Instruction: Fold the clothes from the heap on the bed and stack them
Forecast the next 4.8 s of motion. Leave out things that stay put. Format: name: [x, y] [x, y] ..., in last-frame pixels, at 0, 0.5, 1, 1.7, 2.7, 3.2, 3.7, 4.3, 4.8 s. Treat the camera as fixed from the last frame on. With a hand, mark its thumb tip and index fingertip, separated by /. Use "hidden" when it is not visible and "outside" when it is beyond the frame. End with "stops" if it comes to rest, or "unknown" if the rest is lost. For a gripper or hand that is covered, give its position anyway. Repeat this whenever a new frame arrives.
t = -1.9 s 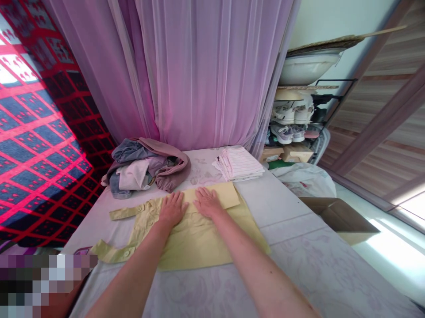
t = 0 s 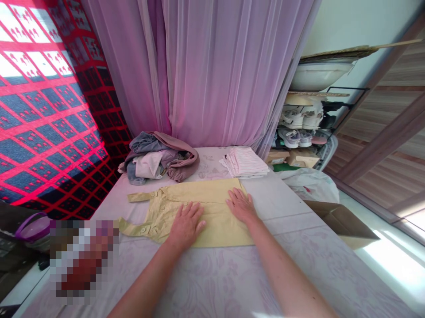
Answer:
yellow strappy garment: [201, 213] [201, 213] [201, 213] [196, 217] [201, 217] [201, 217] [204, 217] [204, 217] [220, 214]
left hand: [204, 221]/[204, 209] [198, 224]/[197, 209] [141, 201]/[144, 193] [126, 197]/[127, 191] [168, 211]/[169, 207] [153, 216]/[157, 209] [155, 210]/[147, 215] [158, 208]/[154, 208] [199, 200]/[196, 194]

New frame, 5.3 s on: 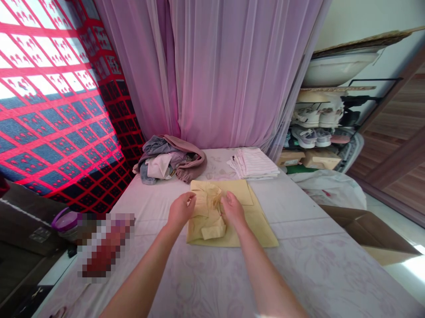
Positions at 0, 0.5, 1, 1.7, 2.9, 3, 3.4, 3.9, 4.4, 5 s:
left hand: [196, 201]/[197, 199] [192, 222]/[189, 214] [189, 227]/[192, 215] [187, 232]/[192, 224] [214, 246]/[213, 224] stops
right hand: [224, 197]/[226, 189] [194, 179]/[196, 180] [195, 180]/[195, 182] [192, 181]/[193, 183] [211, 186]/[210, 182] [203, 186]/[201, 181] [190, 194]/[191, 186] [187, 198]/[188, 188] [211, 193]/[216, 185] [241, 190]/[241, 182]

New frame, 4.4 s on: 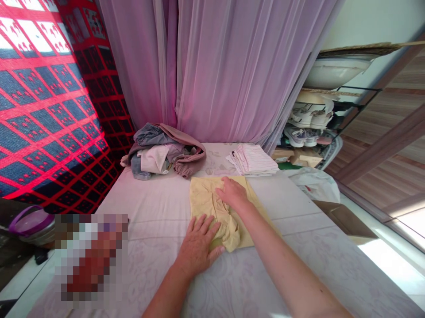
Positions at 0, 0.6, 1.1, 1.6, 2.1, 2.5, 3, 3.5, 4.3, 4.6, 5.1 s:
right hand: [214, 190]/[218, 181] [243, 186]/[243, 178] [236, 193]/[234, 187] [247, 190]/[246, 195] [247, 193]/[247, 198] [245, 198]/[243, 195] [237, 243]/[237, 239] [257, 222]/[263, 229] [256, 217]/[253, 208] [255, 209]/[251, 198] [232, 202]/[233, 193]

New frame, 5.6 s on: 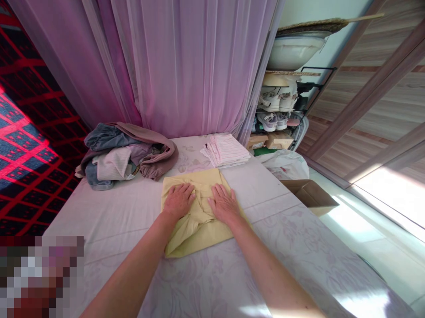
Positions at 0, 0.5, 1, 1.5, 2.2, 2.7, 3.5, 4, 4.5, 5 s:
yellow strappy garment: [201, 210] [201, 210] [201, 210] [201, 210] [199, 213] [204, 209] [201, 155] [199, 214] stops
left hand: [194, 196]/[195, 188] [185, 198]/[184, 188] [182, 190]/[180, 182] [196, 229]/[193, 211] [159, 216]/[158, 212] [169, 203]/[171, 208] [154, 145]/[156, 142] [158, 251]/[168, 240] [194, 211]/[192, 197] [167, 247]/[173, 233]
right hand: [210, 198]/[212, 187] [210, 198]/[211, 187] [191, 201]/[191, 191] [194, 201]/[194, 190] [177, 239]/[173, 226] [182, 233]/[175, 210] [237, 134]/[233, 131] [242, 232]/[232, 226] [203, 202]/[203, 190] [232, 241]/[222, 224]

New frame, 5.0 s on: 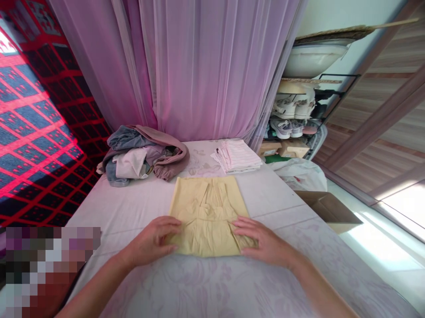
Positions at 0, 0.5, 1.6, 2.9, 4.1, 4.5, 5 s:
yellow strappy garment: [209, 216] [208, 216] [210, 205] stops
left hand: [176, 248]/[182, 234] [169, 252]/[184, 239] [182, 196]/[175, 184] [180, 216]/[180, 210] [169, 218]/[174, 218] [171, 221]/[172, 222] [169, 222]/[170, 221]
right hand: [241, 248]/[231, 230] [253, 251]/[232, 232] [241, 193]/[242, 184] [221, 201]/[219, 195] stops

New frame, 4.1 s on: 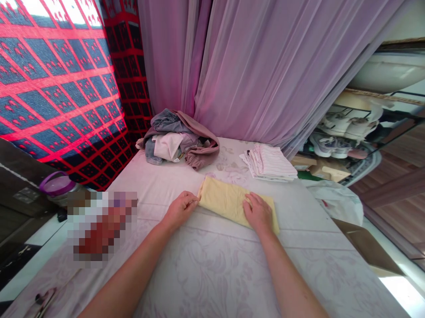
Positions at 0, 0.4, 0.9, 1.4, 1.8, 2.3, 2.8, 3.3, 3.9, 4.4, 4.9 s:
left hand: [197, 202]/[200, 203] [197, 206]/[198, 207] [197, 205]/[197, 205] [214, 198]/[215, 191] [227, 194]/[221, 183] [222, 192]/[217, 182] [221, 191]/[216, 181] [214, 190]/[211, 181] [255, 213]/[253, 201] stops
right hand: [246, 201]/[245, 196] [247, 201]/[245, 195] [246, 201]/[245, 195] [246, 201]/[244, 195] [245, 201]/[245, 193] [236, 197]/[238, 188] [287, 221]/[280, 220] [280, 223]/[274, 213] [276, 225]/[275, 207] [284, 229]/[283, 211] [285, 228]/[283, 211]

